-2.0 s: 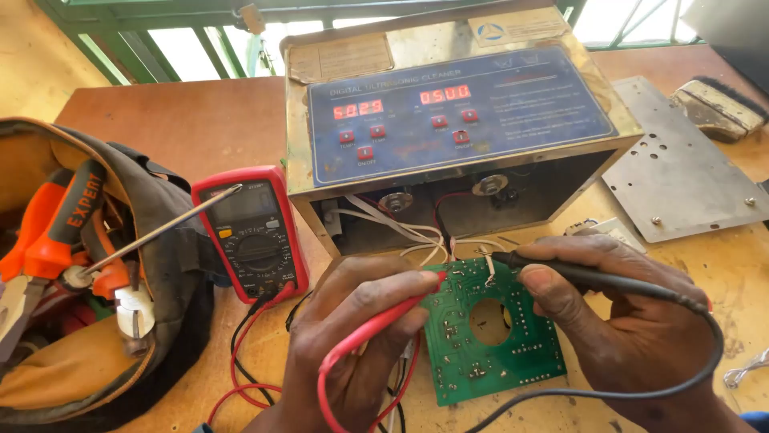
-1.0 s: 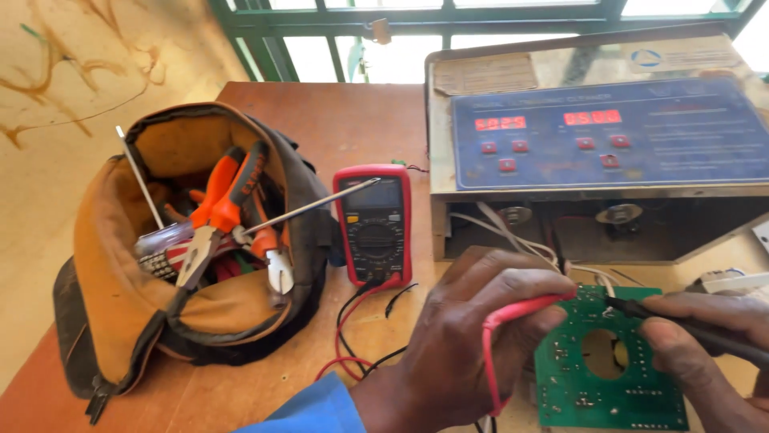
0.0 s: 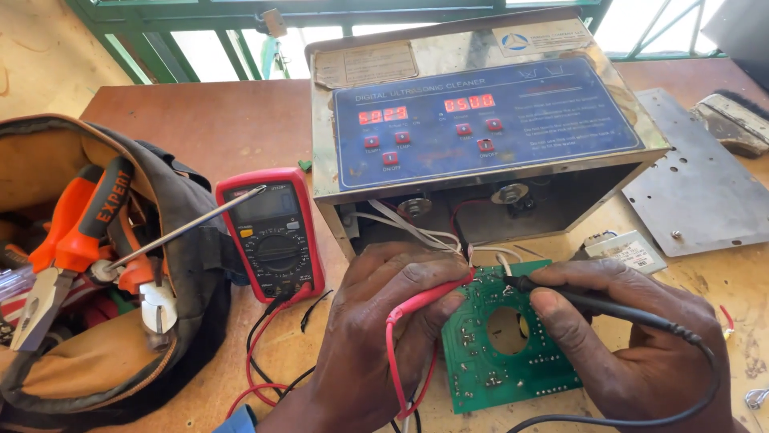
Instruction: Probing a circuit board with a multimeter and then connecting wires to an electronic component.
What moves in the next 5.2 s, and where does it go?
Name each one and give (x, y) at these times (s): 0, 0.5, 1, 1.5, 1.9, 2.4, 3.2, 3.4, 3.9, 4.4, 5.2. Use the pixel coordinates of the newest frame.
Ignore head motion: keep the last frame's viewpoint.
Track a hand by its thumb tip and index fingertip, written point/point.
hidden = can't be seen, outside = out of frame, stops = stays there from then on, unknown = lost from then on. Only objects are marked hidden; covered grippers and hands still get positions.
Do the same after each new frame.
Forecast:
right hand: (540, 293)/(540, 275) (535, 295)/(536, 276) (534, 294)/(532, 276) (531, 300)/(527, 283) (531, 300)/(526, 282) (531, 303)/(525, 281) (531, 303)/(526, 281) (529, 304)/(522, 283) (529, 302)/(522, 281) (531, 301)/(525, 280) (545, 288)/(546, 274)

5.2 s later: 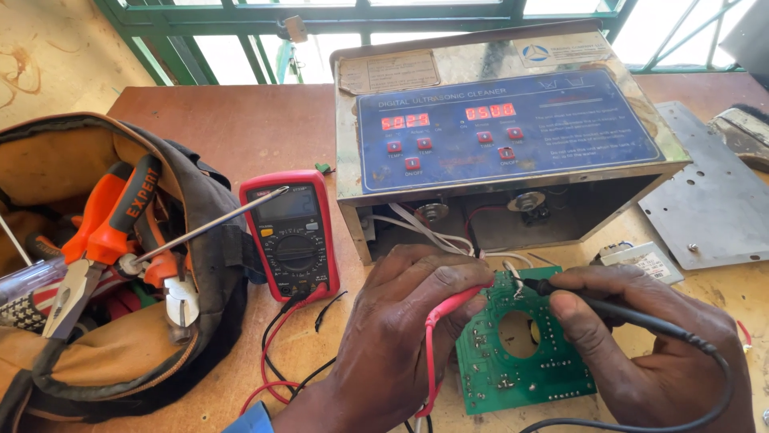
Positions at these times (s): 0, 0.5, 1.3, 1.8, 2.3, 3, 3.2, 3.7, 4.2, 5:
red multimeter probe: (457, 301) (465, 298) (469, 297) (468, 290) (467, 288) (463, 288) (464, 289) (464, 290) (305, 289) (316, 282)
left hand: (479, 299)/(490, 276) (490, 300)/(497, 278) (492, 300)/(497, 277) (488, 297)/(497, 276) (489, 296)/(495, 275) (487, 295)/(494, 275) (486, 297)/(493, 276) (489, 297)/(494, 275) (315, 262)/(313, 245) (314, 274)/(298, 280)
right hand: (559, 298)/(560, 284) (553, 300)/(549, 287) (548, 304)/(544, 288) (548, 304)/(543, 289) (546, 304)/(542, 289) (545, 304)/(544, 289) (547, 304)/(543, 289) (548, 303)/(545, 287) (551, 307)/(553, 282) (550, 310)/(548, 287)

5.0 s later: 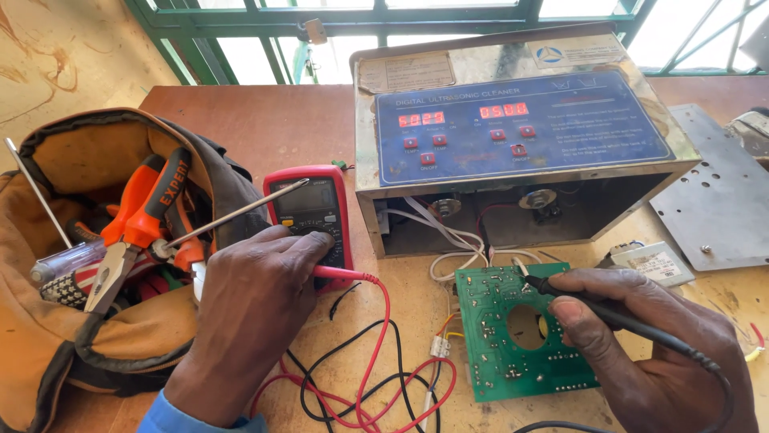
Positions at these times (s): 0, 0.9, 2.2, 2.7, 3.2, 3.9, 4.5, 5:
red multimeter probe: (333, 273) (337, 291) (457, 310) stops
left hand: (331, 265)/(316, 271) (376, 278)/(414, 243) (492, 311)/(494, 283) stops

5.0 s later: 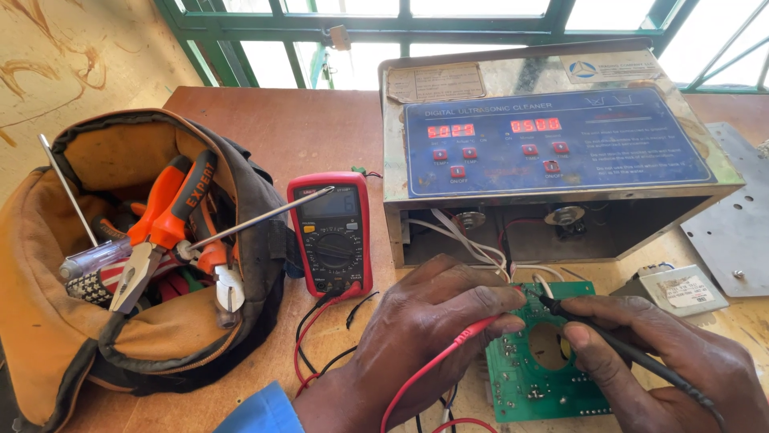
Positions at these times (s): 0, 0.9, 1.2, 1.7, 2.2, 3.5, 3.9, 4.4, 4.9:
red multimeter probe: (481, 325) (489, 319) (492, 326) stops
black multimeter probe: (609, 338) (629, 336) (626, 339) stops
left hand: (520, 326)/(522, 303) (522, 319)/(525, 292) (530, 325)/(536, 298) stops
right hand: (574, 330)/(567, 304) (591, 321)/(586, 302) (586, 327)/(578, 307) (582, 328)/(577, 308) (584, 329)/(577, 307) (581, 330)/(573, 306) stops

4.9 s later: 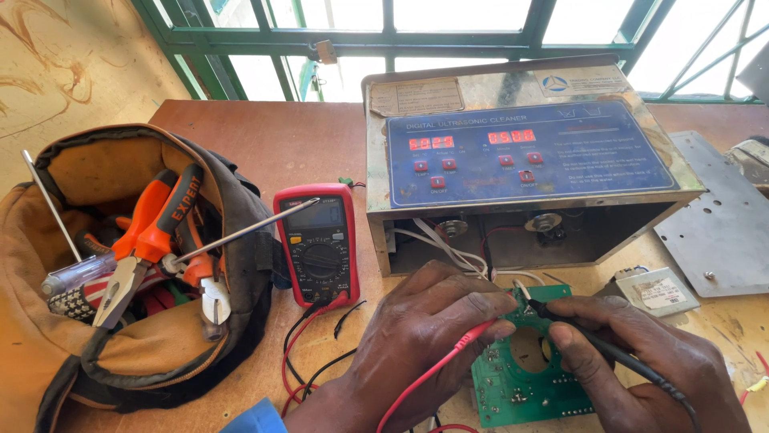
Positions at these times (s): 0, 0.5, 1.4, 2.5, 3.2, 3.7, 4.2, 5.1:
red multimeter probe: (477, 332) (477, 331) (472, 326) (473, 325) (479, 325) (473, 324) (396, 283) outside
black multimeter probe: (597, 342) (595, 341) (597, 343) (599, 340) (595, 342) (590, 344) (628, 327) outside
left hand: (512, 327)/(513, 306) (510, 326)/(513, 307) (508, 323)/(510, 302) (508, 321)/(510, 300) (508, 323)/(509, 307) (506, 322)/(508, 300) (420, 280)/(434, 258) outside/(528, 412)
right hand: (557, 333)/(550, 307) (558, 334)/(550, 306) (560, 332)/(552, 309) (559, 328)/(553, 309) (558, 334)/(549, 308) (551, 338)/(543, 312) (583, 308)/(585, 288) outside/(560, 400)

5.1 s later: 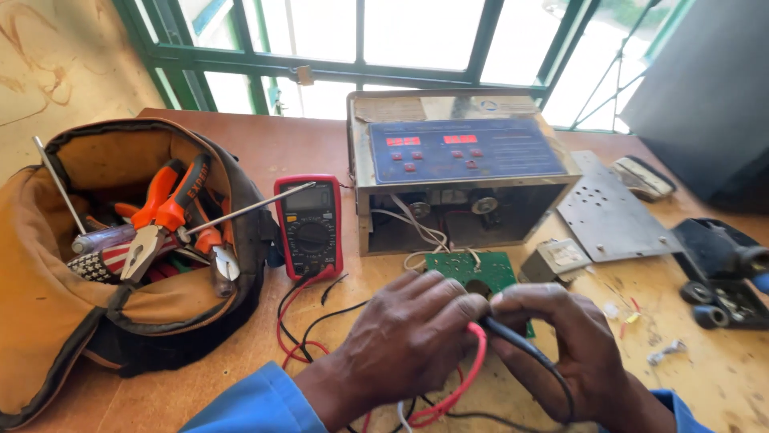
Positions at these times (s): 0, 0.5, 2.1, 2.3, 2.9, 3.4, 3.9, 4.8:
red multimeter probe: (475, 328) outside hidden outside (358, 305) (303, 319) stops
black multimeter probe: (507, 334) outside hidden outside (371, 305) (329, 297) (329, 297) hidden
green circuit board: (476, 284) (476, 284) (476, 284) (476, 284) (476, 284) (478, 295) (504, 298) (493, 324)
white power plug: hidden hidden hidden outside (544, 300) hidden hidden hidden
white wire connector block: (414, 320) (414, 320) (414, 320) (414, 320) (414, 320) hidden hidden (390, 287)
left hand: (479, 325)/(483, 305) outside outside outside (346, 305)/(343, 312) (414, 302)/(441, 276) (418, 292)/(421, 270) (403, 285)/(407, 267)
right hand: (496, 342)/(503, 303) (685, 385)/(663, 384) unknown

